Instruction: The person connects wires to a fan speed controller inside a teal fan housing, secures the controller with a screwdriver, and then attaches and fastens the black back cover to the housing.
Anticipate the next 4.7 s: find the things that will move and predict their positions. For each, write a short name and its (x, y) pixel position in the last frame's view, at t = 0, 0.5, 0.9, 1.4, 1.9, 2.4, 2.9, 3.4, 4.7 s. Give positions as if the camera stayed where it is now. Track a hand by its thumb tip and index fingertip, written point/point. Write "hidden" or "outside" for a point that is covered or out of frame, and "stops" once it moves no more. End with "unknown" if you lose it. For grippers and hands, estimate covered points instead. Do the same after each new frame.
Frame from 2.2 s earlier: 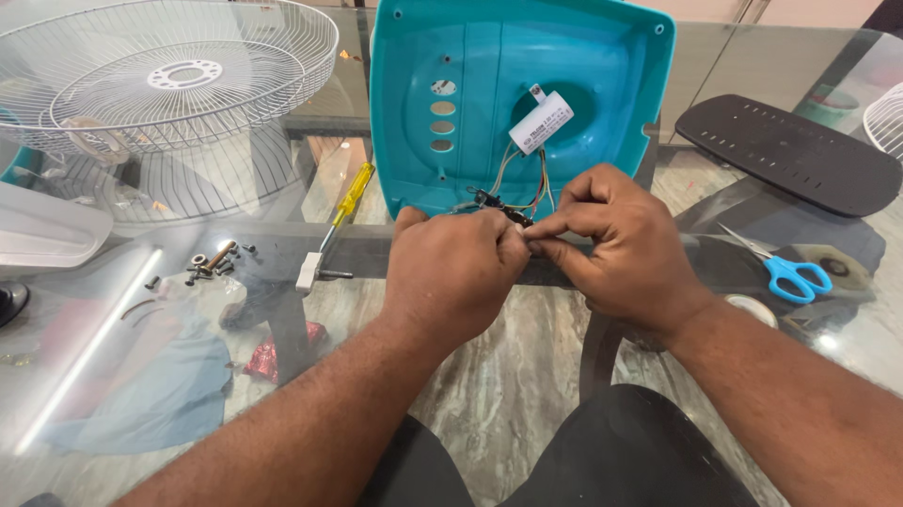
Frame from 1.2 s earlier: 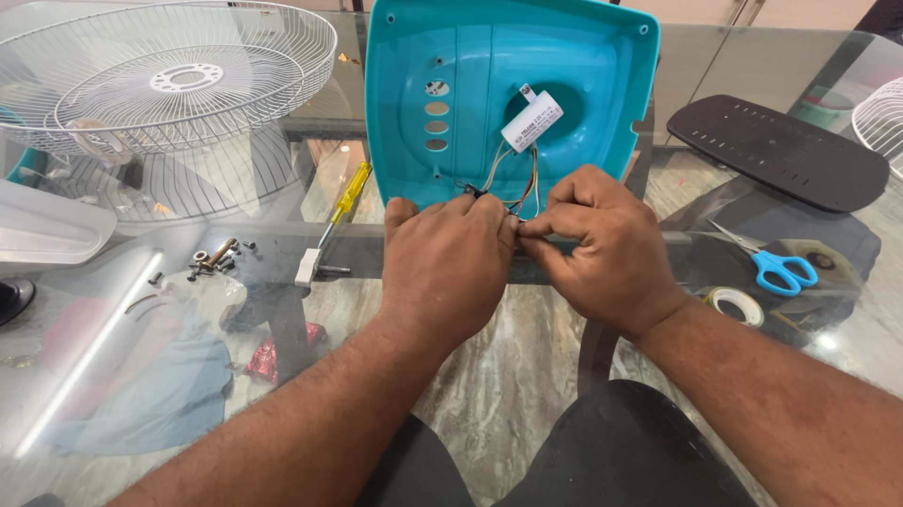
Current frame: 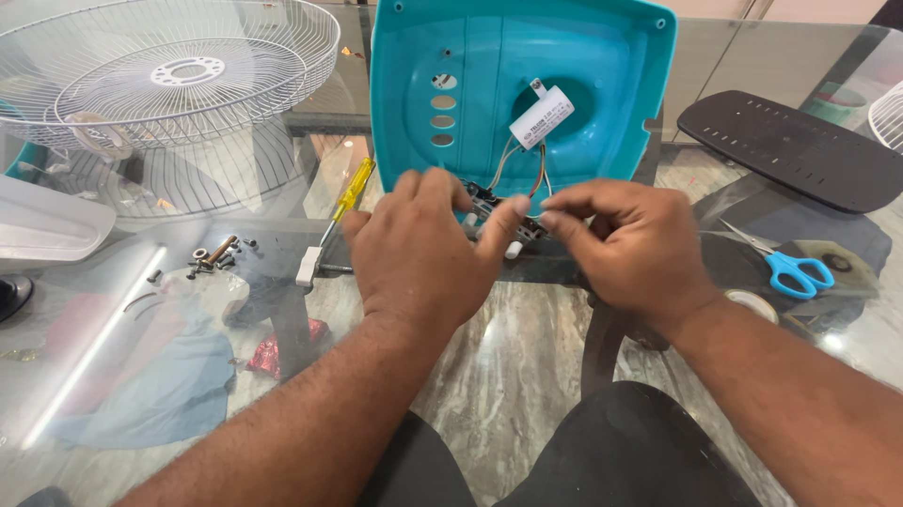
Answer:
left hand: (527, 206)/(461, 208) (520, 264)/(456, 199) (515, 242)/(466, 185) (519, 239)/(470, 185) (521, 241)/(470, 187) (524, 237)/(468, 187) (523, 237)/(467, 188) (524, 234)/(468, 189) (519, 247)/(470, 180)

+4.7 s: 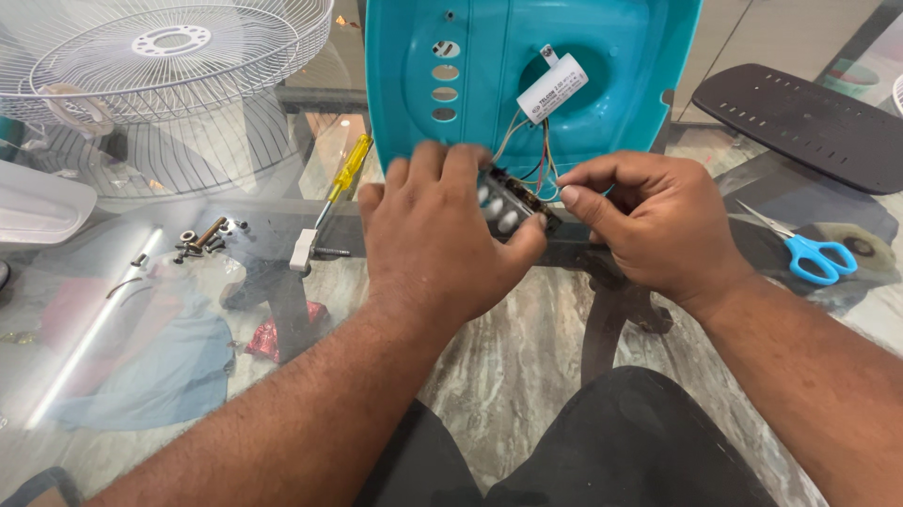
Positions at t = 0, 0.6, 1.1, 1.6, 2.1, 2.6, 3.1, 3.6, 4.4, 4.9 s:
push-button speed controller: (511, 201) (498, 178) (536, 221) (520, 209) (532, 226) (532, 222) (531, 226) (527, 219) (516, 207) (512, 203)
thin black wire: (555, 184) (534, 199) (541, 199) (535, 196) (539, 203) (536, 205) (541, 203) (537, 196) (579, 164) (565, 167)
left hand: (530, 226)/(477, 154) (527, 197)/(505, 225) (544, 205)/(525, 210) (499, 190)/(486, 215) (535, 200)/(514, 217) (535, 177)/(497, 235) (540, 198)/(519, 209) (531, 175)/(497, 224) (567, 240)/(473, 162) (536, 235)/(473, 156)
right hand: (569, 197)/(566, 190) (549, 216)/(551, 199) (546, 214)/(550, 198) (542, 210)/(551, 188) (543, 216)/(552, 200) (548, 213)/(548, 200) (547, 213)/(551, 197) (542, 224)/(548, 194) (599, 156)/(593, 176) (578, 177)/(569, 194)

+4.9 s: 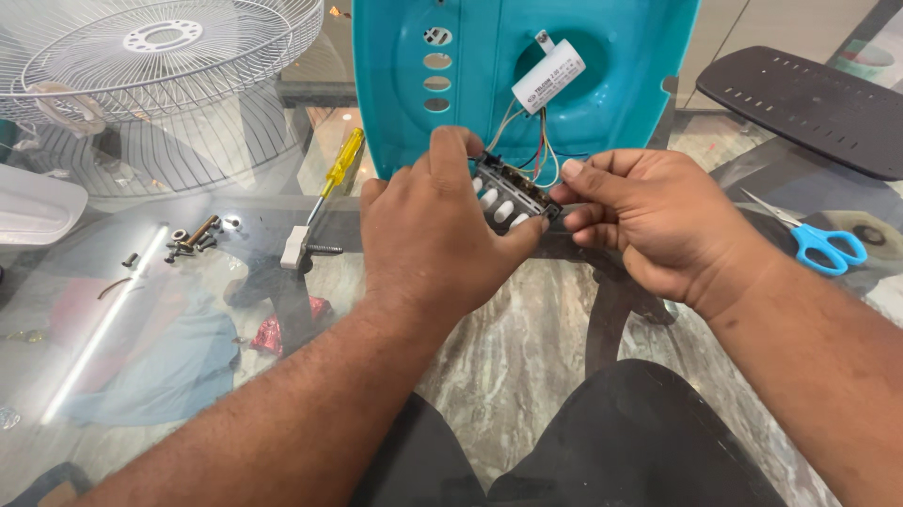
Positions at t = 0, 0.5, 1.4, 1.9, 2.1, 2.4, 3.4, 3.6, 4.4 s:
push-button speed controller: (511, 193) (514, 154) (531, 171) stops
left hand: (536, 226)/(470, 146) (541, 196)/(485, 145) (555, 178)/(515, 142) (558, 184)/(511, 151) (560, 185)/(510, 150) (562, 187)/(512, 152) (565, 193)/(513, 158) (567, 192)/(512, 157) (562, 202)/(511, 158)
right hand: (578, 166)/(569, 185) (596, 151)/(585, 159) (583, 159)/(574, 167) (584, 157)/(577, 165) (587, 152)/(577, 160) (585, 153)/(575, 162) (586, 147)/(580, 155) stops

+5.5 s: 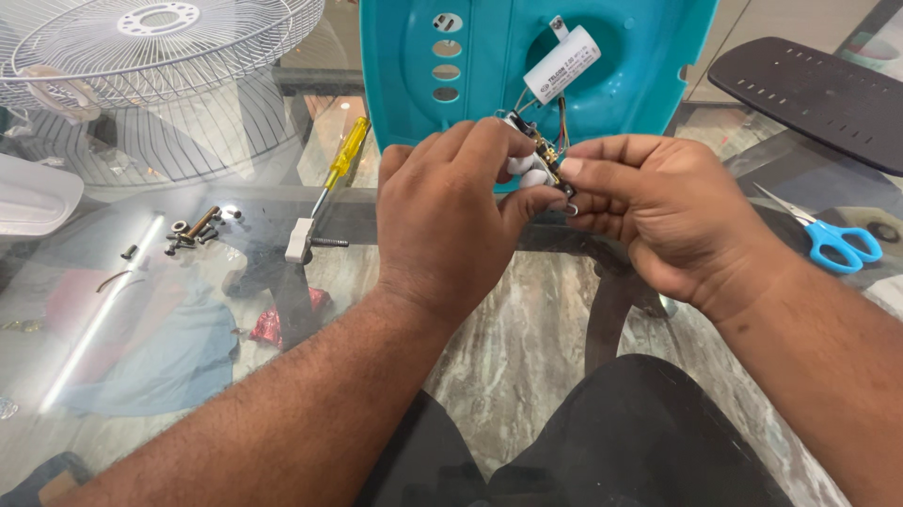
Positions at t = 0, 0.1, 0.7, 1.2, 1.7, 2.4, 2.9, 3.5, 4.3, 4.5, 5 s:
push-button speed controller: (538, 158) (537, 159) (532, 162) (534, 167) (536, 169) (536, 171) (532, 165) (530, 165) (507, 147) (504, 109) (480, 90)
thin black wire: (563, 158) (561, 160) (556, 166) (554, 179) (561, 178) (571, 168) (579, 159) (562, 164) (520, 157) (507, 155) (507, 155)
left hand: (563, 200)/(521, 155) (560, 201)/(525, 153) (566, 211)/(529, 159) (568, 210)/(530, 158) (569, 211)/(530, 159) (563, 206)/(530, 158) (562, 197)/(523, 150) (561, 193)/(521, 148) (518, 149)/(478, 123) (460, 105)/(341, 43) (481, 151)/(362, 40)
right hand: (580, 163)/(572, 159) (574, 167)/(567, 163) (571, 176)/(556, 147) (565, 198)/(554, 174) (568, 182)/(567, 180) (573, 176)/(578, 141) (576, 173)/(595, 121) (566, 180)/(572, 168) (519, 183)/(533, 138) (522, 129)/(542, 90) (502, 58)/(517, 21)

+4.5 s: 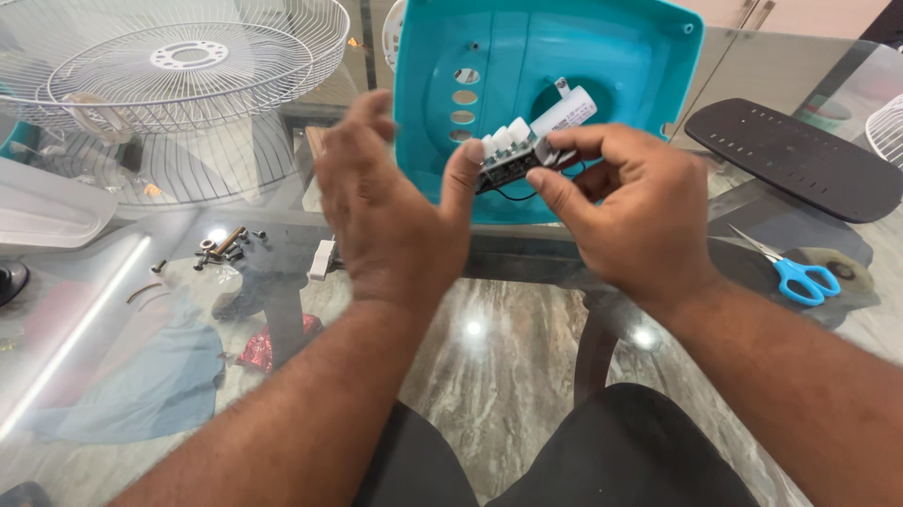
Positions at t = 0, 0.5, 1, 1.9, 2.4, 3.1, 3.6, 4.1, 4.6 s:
push-button speed controller: (516, 155) (496, 138) (499, 132) (482, 118) stops
thin black wire: (525, 197) (525, 197) (525, 197) (525, 197) (497, 186) (491, 183) (501, 183) (512, 184) (523, 184)
left hand: (478, 150)/(382, 96) (491, 189)/(394, 93) (496, 184)/(399, 103) (470, 162)/(403, 103) (467, 171)/(411, 110) (467, 174)/(411, 114) (465, 167)/(409, 107) (466, 172)/(390, 95) (362, 215)/(339, 157)
right hand: (531, 173)/(549, 141) (515, 114)/(527, 85) (517, 99)/(524, 66) (485, 187)/(496, 68) (502, 212)/(521, 206) (489, 215)/(497, 186) (481, 239)/(474, 147) (484, 239)/(477, 188) (467, 263)/(467, 248)

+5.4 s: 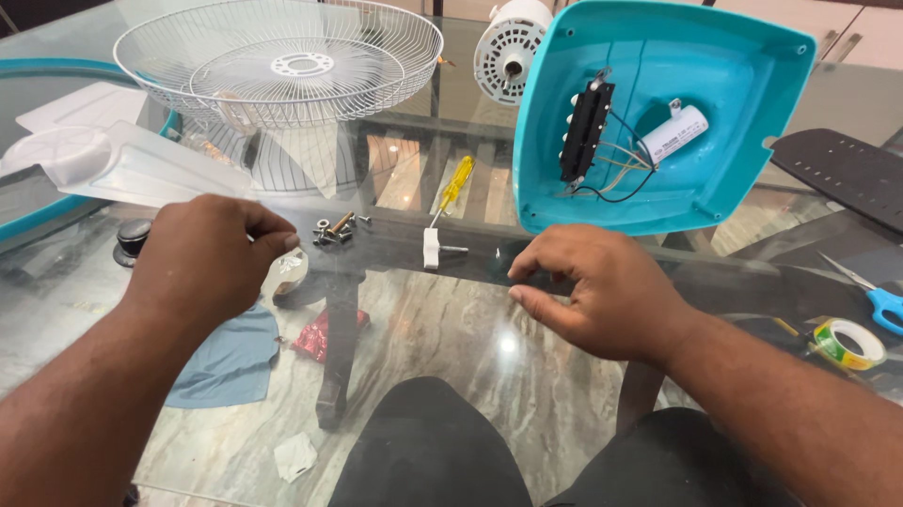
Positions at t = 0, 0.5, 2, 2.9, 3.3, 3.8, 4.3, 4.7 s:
small screw: (295, 237) (346, 231) (569, 223) (578, 196) stops
left hand: (290, 240)/(283, 238) (340, 237)/(340, 225) (568, 210)/(537, 184) (560, 202)/(526, 157) (565, 203)/(528, 159) (572, 200)/(534, 159) (570, 203)/(529, 153) (539, 212)/(485, 130)
right hand: (518, 298)/(521, 279) (523, 295)/(527, 280) (567, 229)/(562, 219) (586, 201)/(582, 197) (587, 199)/(583, 199) (583, 202)/(580, 197) (584, 204)/(576, 200) (601, 188)/(599, 196)

